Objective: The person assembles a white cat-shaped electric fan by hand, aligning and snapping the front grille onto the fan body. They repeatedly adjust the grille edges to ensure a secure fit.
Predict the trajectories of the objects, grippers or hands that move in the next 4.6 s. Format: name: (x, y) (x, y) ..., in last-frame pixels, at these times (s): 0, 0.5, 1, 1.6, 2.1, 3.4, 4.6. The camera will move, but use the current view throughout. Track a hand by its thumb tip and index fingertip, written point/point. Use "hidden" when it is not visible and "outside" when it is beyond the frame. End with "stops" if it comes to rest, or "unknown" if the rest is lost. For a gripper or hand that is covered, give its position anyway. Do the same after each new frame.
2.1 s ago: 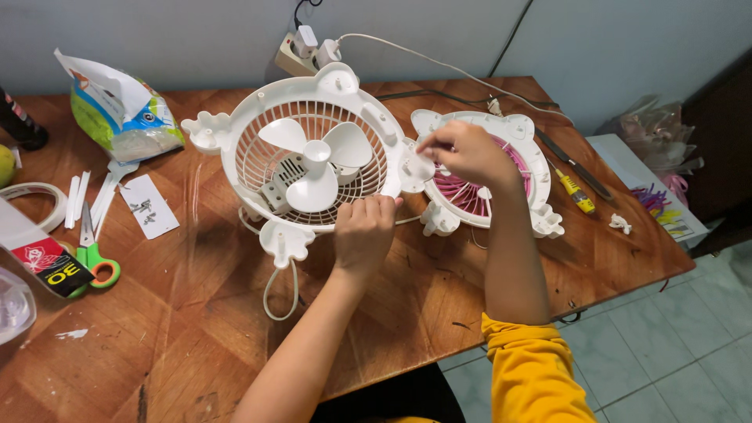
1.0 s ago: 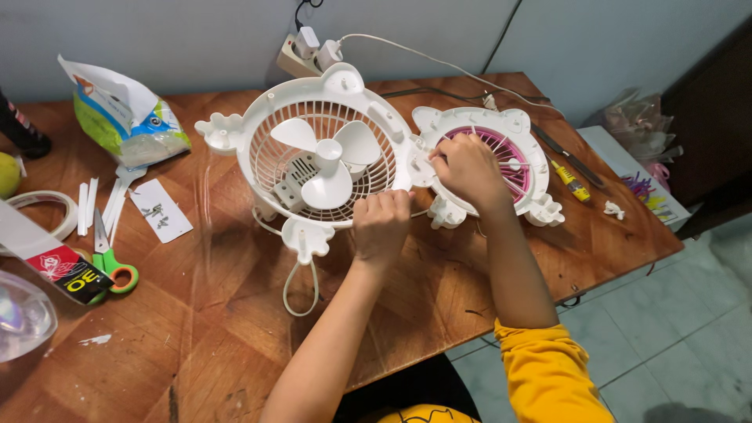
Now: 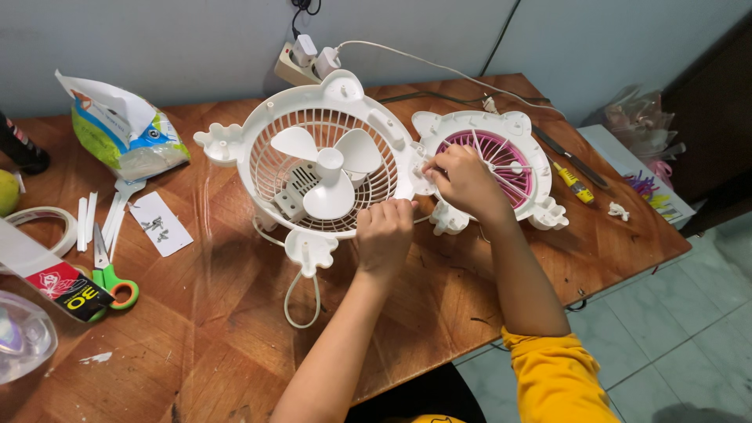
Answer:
small white tissue wad: (423, 172) (429, 154) (420, 172) (422, 161) (420, 167) (419, 187) (419, 185)
right hand: (430, 174)/(426, 171) (438, 158)/(434, 154) (425, 172)/(425, 170) (432, 162)/(427, 156) (424, 165)/(428, 158) (429, 185)/(420, 186) (434, 183)/(420, 180)

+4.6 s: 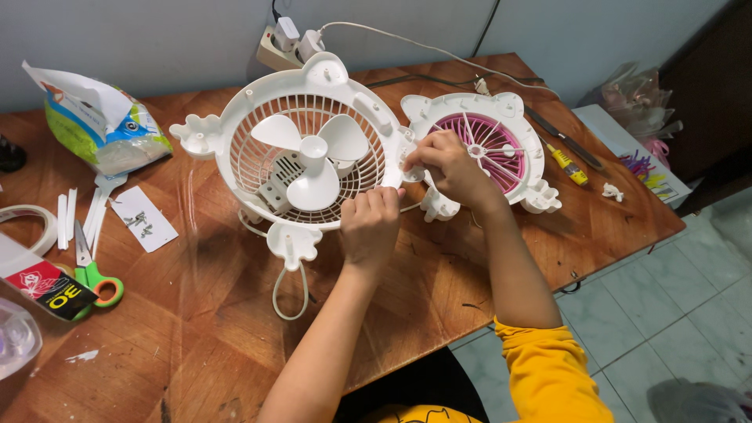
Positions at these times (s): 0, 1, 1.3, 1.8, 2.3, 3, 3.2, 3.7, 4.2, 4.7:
small white tissue wad: (407, 172) (402, 163) (420, 156) (398, 134) (386, 138) (388, 133) (387, 123) (387, 139) (384, 155) (405, 137)
right hand: (422, 169)/(407, 167) (410, 162)/(401, 158) (434, 154)/(419, 151) (410, 140)/(402, 131) (389, 144)/(387, 138) (403, 141)/(390, 134) (400, 126)/(389, 121) (393, 142)/(387, 138) (393, 158)/(388, 154) (410, 141)/(411, 134)

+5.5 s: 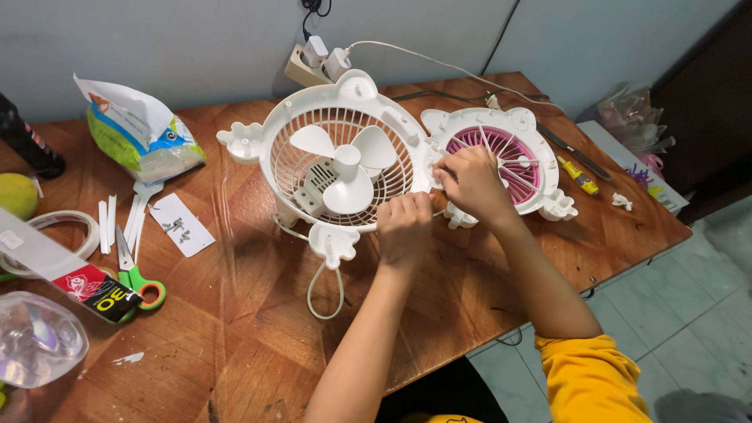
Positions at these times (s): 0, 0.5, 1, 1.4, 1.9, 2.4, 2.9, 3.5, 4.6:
small white tissue wad: (436, 176) (430, 181) (432, 153) (424, 107) (418, 106) (416, 124) (428, 113) (408, 104) (414, 119)
right hand: (437, 173)/(439, 171) (437, 186)/(435, 177) (442, 158)/(440, 152) (437, 110)/(434, 106) (431, 114)/(424, 106) (422, 127)/(414, 124) (441, 121)/(435, 114) (413, 99)/(412, 100) (419, 118)/(427, 111)

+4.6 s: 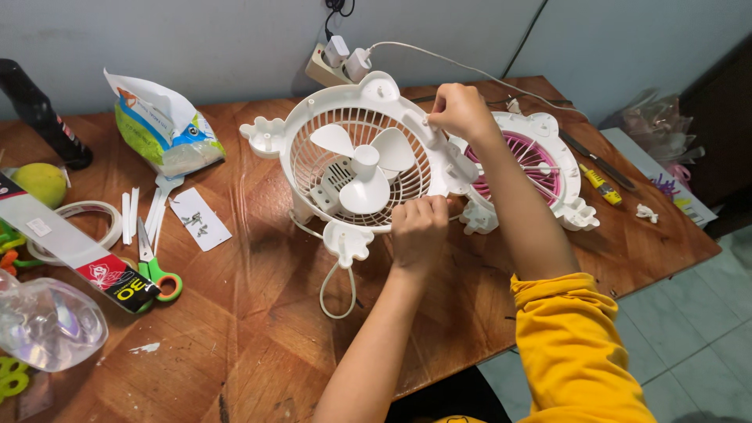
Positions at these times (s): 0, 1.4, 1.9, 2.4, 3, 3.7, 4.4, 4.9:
small white tissue wad: (428, 122) (407, 117) (407, 120) (433, 156) (450, 142) (438, 152) (436, 143) (436, 160)
left hand: (444, 196)/(428, 206) (441, 197)/(425, 203) (429, 197)/(424, 201) (442, 196)/(426, 204) stops
right hand: (433, 121)/(441, 114) (413, 124)/(415, 114) (418, 133)/(418, 133) (436, 155)/(435, 151) (460, 148)/(458, 141) (441, 154)/(440, 148) (441, 145)/(439, 138) (441, 159)/(437, 155)

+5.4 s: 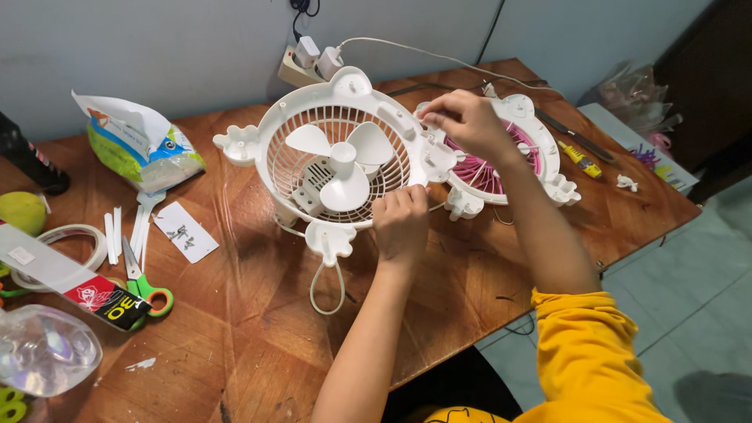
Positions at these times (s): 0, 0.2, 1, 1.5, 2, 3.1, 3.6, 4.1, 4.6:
small white tissue wad: (419, 116) (411, 133) (412, 154) (402, 147) hidden hidden hidden hidden hidden
left hand: (426, 186)/(412, 199) (427, 187)/(410, 198) (431, 189)/(412, 196) (427, 191)/(413, 200) (421, 193)/(408, 201) (410, 187)/(372, 190) (411, 190)/(374, 183) (409, 190)/(374, 193) (407, 193)/(377, 200)
right hand: (428, 119)/(425, 113) (417, 135)/(412, 127) (418, 153)/(412, 148) (407, 148)/(406, 142) (401, 152)/(382, 147) (394, 157)/(385, 149) (377, 152)/(366, 150) (379, 154)/(356, 152) (383, 161)/(367, 159)

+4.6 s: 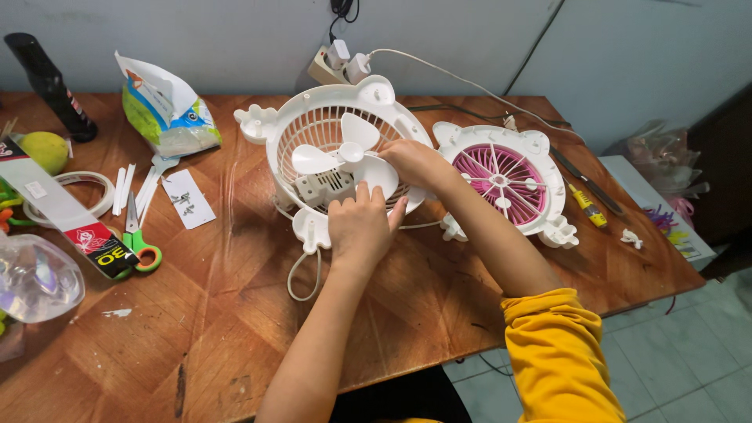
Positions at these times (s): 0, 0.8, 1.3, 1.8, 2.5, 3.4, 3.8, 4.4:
small white tissue wad: hidden (374, 134) (369, 152) (388, 159) (421, 140) (416, 157) (413, 144) (413, 157)
left hand: (403, 201)/(374, 202) (404, 200)/(376, 190) (404, 198)/(378, 199) (405, 198)/(377, 202) (416, 211)/(378, 188) (408, 218)/(381, 188) stops
right hand: (389, 169)/(374, 164) (382, 146)/(377, 133) (381, 160)/(369, 150) (394, 167)/(389, 159) (432, 142)/(420, 136) (418, 159)/(415, 157) (416, 147)/(414, 143) (412, 157)/(412, 153)

